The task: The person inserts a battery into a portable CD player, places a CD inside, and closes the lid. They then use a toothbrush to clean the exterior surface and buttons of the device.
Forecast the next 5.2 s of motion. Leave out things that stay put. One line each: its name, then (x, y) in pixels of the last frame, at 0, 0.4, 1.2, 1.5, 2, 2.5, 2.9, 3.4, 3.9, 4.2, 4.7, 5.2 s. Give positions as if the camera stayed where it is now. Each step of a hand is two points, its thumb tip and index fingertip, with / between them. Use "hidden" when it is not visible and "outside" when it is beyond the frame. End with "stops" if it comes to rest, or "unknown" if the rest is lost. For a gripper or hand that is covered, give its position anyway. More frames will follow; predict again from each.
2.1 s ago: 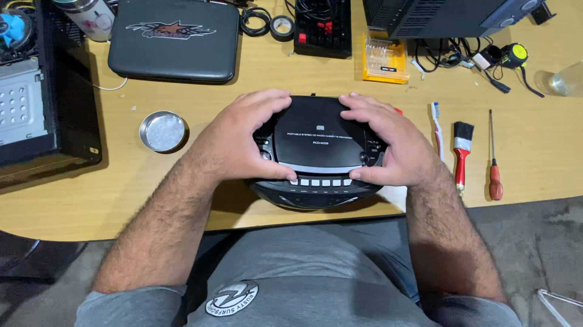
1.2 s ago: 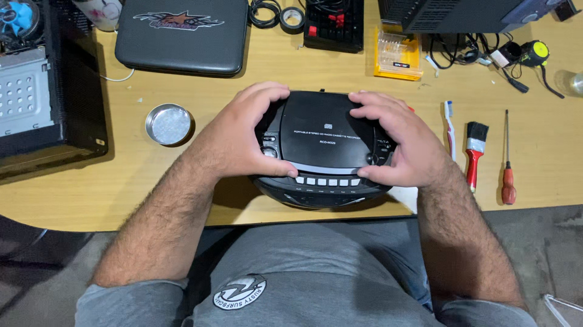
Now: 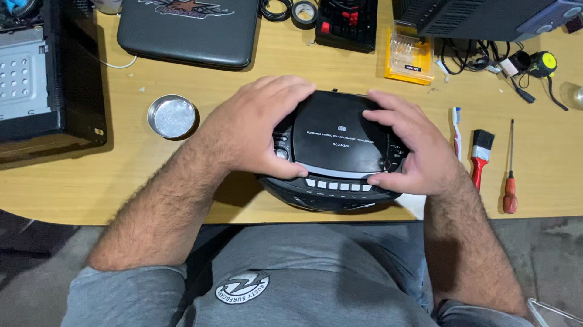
left hand: (303, 174)/(314, 90) (302, 171)/(319, 96) (302, 170)/(315, 98) (301, 175)/(314, 96) (299, 173)/(313, 106) (299, 174)/(310, 98) stops
right hand: (367, 183)/(365, 114) (369, 184)/(372, 108) (381, 162)/(373, 120) (386, 161)/(376, 139) (389, 159)/(377, 131) (388, 159)/(376, 128) (392, 155)/(373, 122) (396, 152)/(378, 110) (389, 159)/(376, 115) (391, 155)/(380, 112) (394, 154)/(379, 110) (375, 186)/(372, 109)

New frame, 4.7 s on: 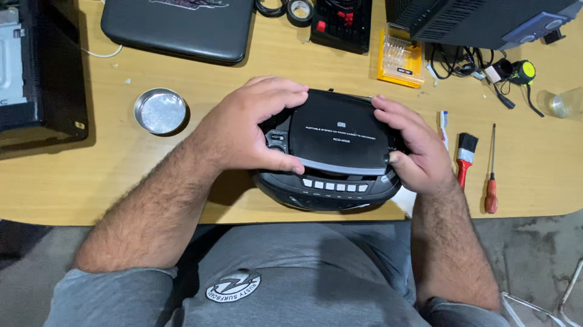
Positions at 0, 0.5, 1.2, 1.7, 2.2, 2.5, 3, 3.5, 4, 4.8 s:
black portable CD radio cassette player: (331, 149) (332, 149) (324, 151) (328, 149) (328, 149) (326, 154) (323, 166) (322, 168) (317, 168) (308, 167)
left hand: (300, 176)/(307, 97) (304, 172)/(306, 94) (283, 125)/(299, 85) (282, 124)/(303, 103) (285, 139)/(303, 86) (285, 145)/(298, 97) (287, 132)/(299, 112) (290, 125)/(301, 114) (278, 121)/(300, 112) (279, 132)/(286, 117)
right hand: (390, 156)/(376, 112) (371, 187)/(369, 111) (391, 130)/(374, 100) (407, 176)/(372, 120) (361, 166)/(368, 103) (361, 175)/(370, 107) (363, 177)/(367, 122) (358, 180)/(366, 123) (307, 169)/(297, 122) (305, 187)/(303, 126)

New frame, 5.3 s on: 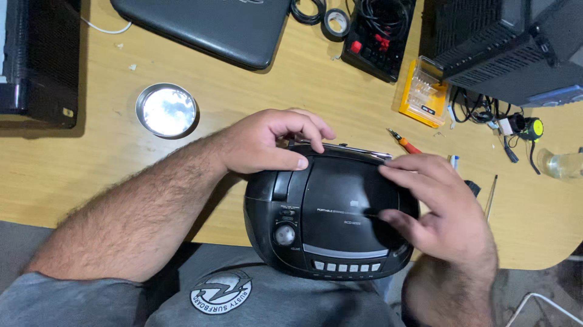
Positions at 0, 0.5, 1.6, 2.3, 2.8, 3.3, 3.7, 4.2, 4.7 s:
left hand: (305, 163)/(319, 151) (307, 186)/(332, 154) (310, 183)/(340, 156) (308, 181)/(338, 155) (313, 177)/(334, 152) (306, 185)/(338, 155) (304, 189)/(334, 150) (310, 189)/(335, 144) (309, 188)/(331, 149)
right hand: (381, 215)/(382, 171) (383, 226)/(389, 166) (400, 235)/(411, 220) (424, 219)/(414, 203) (399, 230)/(399, 209) (400, 229)/(398, 215) (392, 246)/(395, 206) (406, 225)/(407, 176) (390, 221)/(410, 153)

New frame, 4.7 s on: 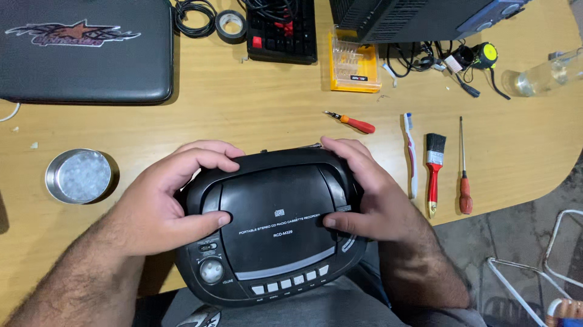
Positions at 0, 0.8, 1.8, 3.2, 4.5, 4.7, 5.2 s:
black portable CD radio cassette player: (272, 224) (275, 227) (281, 225) (279, 226) (281, 230) stops
left hand: (227, 216)/(234, 170) (226, 214)/(247, 174) (251, 278)/(244, 209) (199, 290)/(185, 187) (217, 282)/(202, 209) (221, 273)/(208, 237) (207, 264)/(219, 255)
right hand: (324, 220)/(325, 142) (326, 221)/(318, 171) (335, 261)/(320, 178) (333, 292)/(342, 221) (345, 286)/(362, 215) (348, 287)/(365, 213) (351, 283)/(364, 220)

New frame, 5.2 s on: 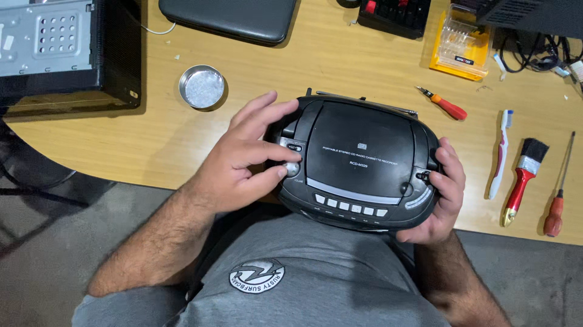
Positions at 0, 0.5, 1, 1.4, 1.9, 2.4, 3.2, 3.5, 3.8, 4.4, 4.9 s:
left hand: (285, 166)/(298, 159) (299, 170)/(279, 162) (303, 174)/(280, 161) (289, 169)/(296, 154) (295, 173)/(288, 147) (295, 171)/(292, 148) (294, 167)/(296, 148) (294, 168)/(292, 141) (295, 169)/(285, 147) (292, 171)/(286, 149) (291, 166)/(290, 155)
right hand: (403, 237)/(437, 176) (403, 236)/(436, 175) (402, 237)/(437, 175) (402, 236)/(435, 175) (403, 235)/(436, 175) (402, 236)/(436, 175) (401, 237)/(436, 176) (402, 237)/(437, 175) (402, 235)/(436, 175) (400, 237)/(436, 175) (418, 241)/(446, 170)

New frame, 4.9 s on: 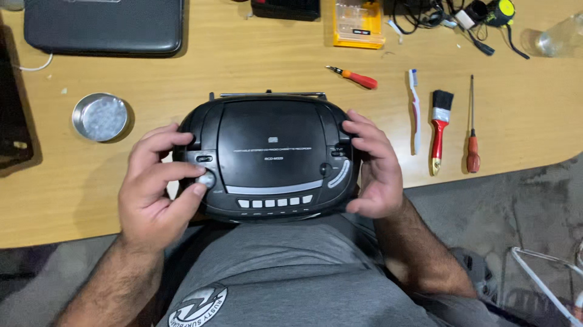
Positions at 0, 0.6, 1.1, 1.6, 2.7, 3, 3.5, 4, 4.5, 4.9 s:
black portable CD radio cassette player: (270, 156) (269, 157) (268, 157) (269, 161) (265, 164) (264, 163) (266, 150) (269, 140) (272, 144) (274, 151)
left hand: (205, 180)/(202, 169) (203, 179)/(193, 175) (201, 189)/(192, 165) (228, 219)/(224, 190) (226, 231)/(220, 187) (222, 236)/(187, 166) (209, 212)/(168, 119) (210, 195)/(169, 107) (222, 208)/(173, 120) (229, 219)/(177, 130)
right hand: (347, 217)/(355, 142) (338, 215)/(338, 151) (325, 218)/(334, 151) (299, 232)/(297, 200) (302, 225)/(308, 193) (312, 247)/(343, 183) (322, 209)/(361, 120) (309, 226)/(366, 133) (307, 199)/(358, 143) (329, 212)/(359, 147)

